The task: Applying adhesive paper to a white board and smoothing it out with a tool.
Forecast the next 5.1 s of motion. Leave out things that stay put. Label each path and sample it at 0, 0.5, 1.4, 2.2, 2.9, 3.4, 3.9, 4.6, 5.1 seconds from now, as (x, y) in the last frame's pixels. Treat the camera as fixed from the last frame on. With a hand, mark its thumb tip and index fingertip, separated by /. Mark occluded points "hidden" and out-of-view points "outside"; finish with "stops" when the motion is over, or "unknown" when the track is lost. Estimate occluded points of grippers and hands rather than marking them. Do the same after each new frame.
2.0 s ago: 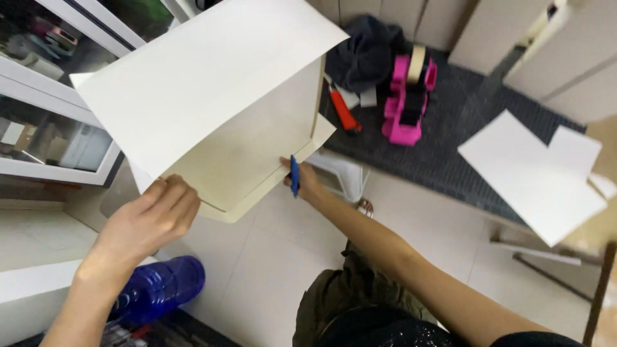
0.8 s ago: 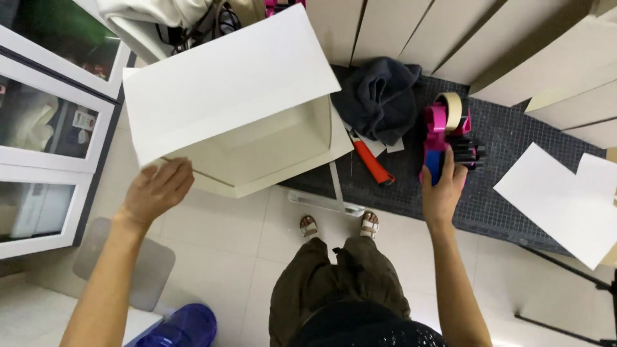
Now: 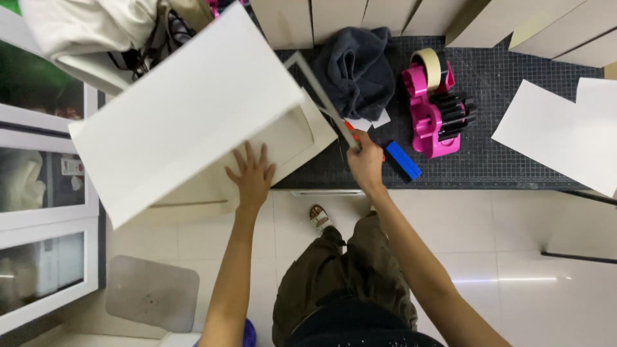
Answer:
white paper-covered cardboard box: (198, 120) (194, 129) (193, 147) (201, 134) (195, 130) (172, 157) outside outside outside
metal L-shaped ruler: (323, 98) (306, 122) (314, 139) (307, 121) (320, 138) (339, 110) (366, 130) stops
red utility knife: (353, 133) (353, 133) (346, 138) (320, 126) (378, 116) (390, 118) stops
white paper offcut strip: hidden hidden hidden (312, 102) (337, 110) (346, 113) stops
left hand: (273, 165)/(263, 146) (313, 149)/(306, 124) (317, 144)/(313, 150) (321, 137)/(317, 144) (320, 118)/(296, 117) (280, 189)/(275, 170) outside outside outside
right hand: (352, 150)/(349, 132) (331, 161)/(328, 149) (348, 149)/(354, 128) (318, 135)/(309, 116) (355, 137)/(354, 110) (360, 161)/(358, 144) (573, 342)/(568, 326) outside outside

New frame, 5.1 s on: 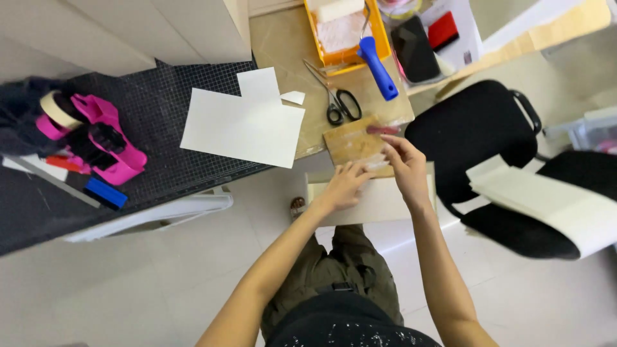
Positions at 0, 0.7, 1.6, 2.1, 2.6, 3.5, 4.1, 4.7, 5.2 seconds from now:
white paper-covered cardboard box: (371, 196) (380, 193) (382, 186) (391, 179) (399, 171) (397, 179) (394, 179) (396, 176) (411, 173)
small wooden glue brush: hidden (368, 38) outside (357, 3) (360, 73) (365, 202) (365, 212) (349, 154) (347, 27)
left hand: (361, 192)/(374, 175) (377, 221)/(363, 178) (367, 218)/(329, 193) (378, 210)/(337, 189) (365, 202)/(339, 182) (345, 232)/(341, 193) (344, 233)/(341, 192) (349, 217)/(340, 193) (401, 209)/(352, 180)
right hand: (385, 144)/(383, 133) (364, 41)/(360, 42) outside outside/(362, 10) (373, 62)/(380, 63) (360, 208)/(359, 209) (359, 214)/(359, 214) (343, 155)/(345, 154) (351, 21)/(356, 23)

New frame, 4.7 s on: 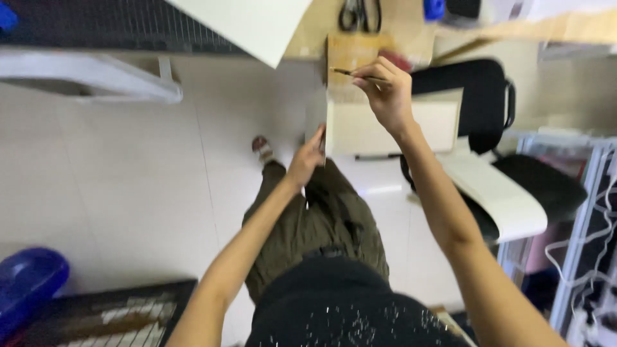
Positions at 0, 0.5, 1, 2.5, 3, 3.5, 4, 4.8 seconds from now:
white paper-covered cardboard box: (390, 125) (408, 127) (382, 127) (340, 135) (339, 133) (339, 129) (349, 127) (380, 127)
blue squeegee: (5, 16) (5, 16) hidden hidden hidden hidden hidden (41, 5)
small wooden glue brush: (362, 76) outside hidden (446, 139) (443, 157) (450, 105) outside outside
left hand: (324, 154)/(322, 124) (382, 162)/(344, 113) (418, 139)/(449, 109) (392, 159)/(402, 132) (386, 161)/(403, 131) (386, 165)/(402, 131) (387, 162)/(405, 130) (362, 146)/(372, 119)
right hand: (355, 74)/(358, 75) outside unknown

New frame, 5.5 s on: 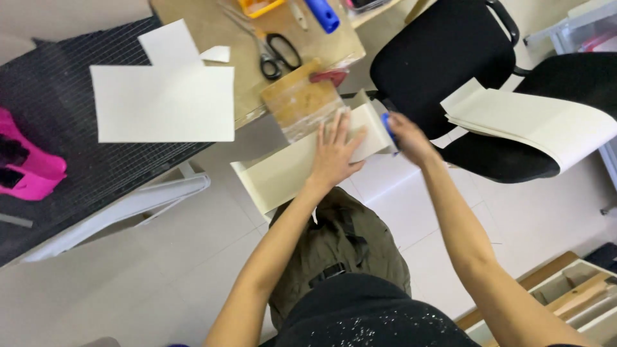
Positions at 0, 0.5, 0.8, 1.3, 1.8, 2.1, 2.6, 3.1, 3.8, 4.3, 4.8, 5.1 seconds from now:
white paper-covered cardboard box: (310, 161) (299, 165) (299, 165) (301, 158) (310, 161) (311, 164) (314, 160) (295, 169) stops
blue squeegee: (389, 127) (353, 101) (364, 126) (378, 155) (371, 166) (368, 173) (401, 183) (357, 118) (372, 153) (371, 149) (344, 107) (343, 107)
left hand: (362, 163)/(367, 129) (348, 168)/(348, 141) (349, 167)/(349, 140) (350, 145)/(348, 133) (359, 126)/(352, 123) (349, 108)/(346, 110) (331, 104)/(344, 104) (359, 168)/(335, 129) (360, 166)/(333, 128) stops
right hand: (388, 116)/(387, 109) (352, 103)/(351, 84) (361, 129)/(359, 110) (367, 132)/(362, 126) (369, 141)/(367, 137) (372, 148)/(374, 151) (399, 158)/(394, 169) (356, 126)/(351, 110) (374, 145)/(367, 136) (374, 142)/(368, 134) (342, 105)/(341, 98) (340, 107)/(334, 101)

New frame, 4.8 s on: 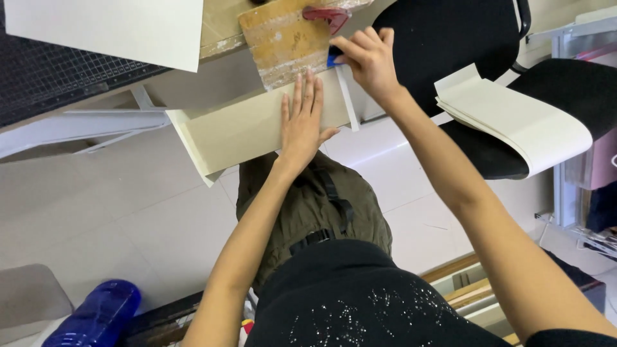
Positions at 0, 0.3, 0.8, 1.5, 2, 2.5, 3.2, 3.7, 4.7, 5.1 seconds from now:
blue squeegee: (335, 57) (333, 57) (339, 83) (341, 72) (341, 62) (345, 89) (351, 108) (358, 119) (361, 79) (312, 123)
left hand: (339, 132)/(318, 81) (341, 133)/(312, 81) (338, 132)/(313, 77) (339, 131)/(311, 77) (339, 131)/(312, 77) (338, 132)/(312, 78) (338, 129)/(311, 75) (340, 129)/(311, 77) (239, 128)/(178, 103) (232, 149)/(191, 141)
right hand: (333, 54)/(334, 45) (329, 57)/(325, 47) (343, 78)/(335, 64) (343, 71)/(343, 56) (343, 63)/(342, 48) (347, 84)/(339, 72) (354, 108)/(356, 94) (356, 117)/(369, 109) (355, 74)/(362, 59) (304, 128)/(314, 99)

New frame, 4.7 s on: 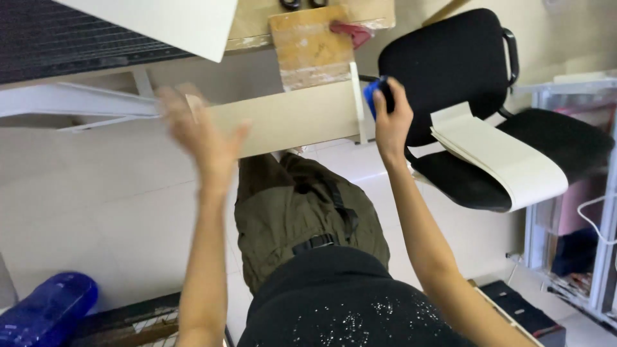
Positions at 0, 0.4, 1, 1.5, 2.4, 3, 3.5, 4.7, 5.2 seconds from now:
white paper-covered cardboard box: (280, 118) (278, 120) (304, 121) (360, 105) (361, 110) (358, 115) (363, 116) (358, 117) (357, 111)
blue squeegee: (377, 95) (325, 130) (390, 119) (335, 116) (284, 94) (281, 110) (281, 107) (278, 102) (296, 144)
left hand: (253, 124)/(199, 90) (241, 144)/(201, 130) (264, 139)/(219, 113) (314, 111)/(279, 88) (290, 126)/(279, 109) (295, 138)/(284, 128) (294, 157)/(299, 159) (317, 149)/(288, 136) (315, 145)/(289, 134)
right hand: (372, 90)/(380, 77) (316, 133)/(330, 107) (375, 118)/(380, 118) (326, 122)/(345, 91) (288, 102)/(276, 89) (285, 106)/(270, 93) (285, 102)/(273, 91) (283, 101)/(272, 92) (303, 144)/(289, 133)

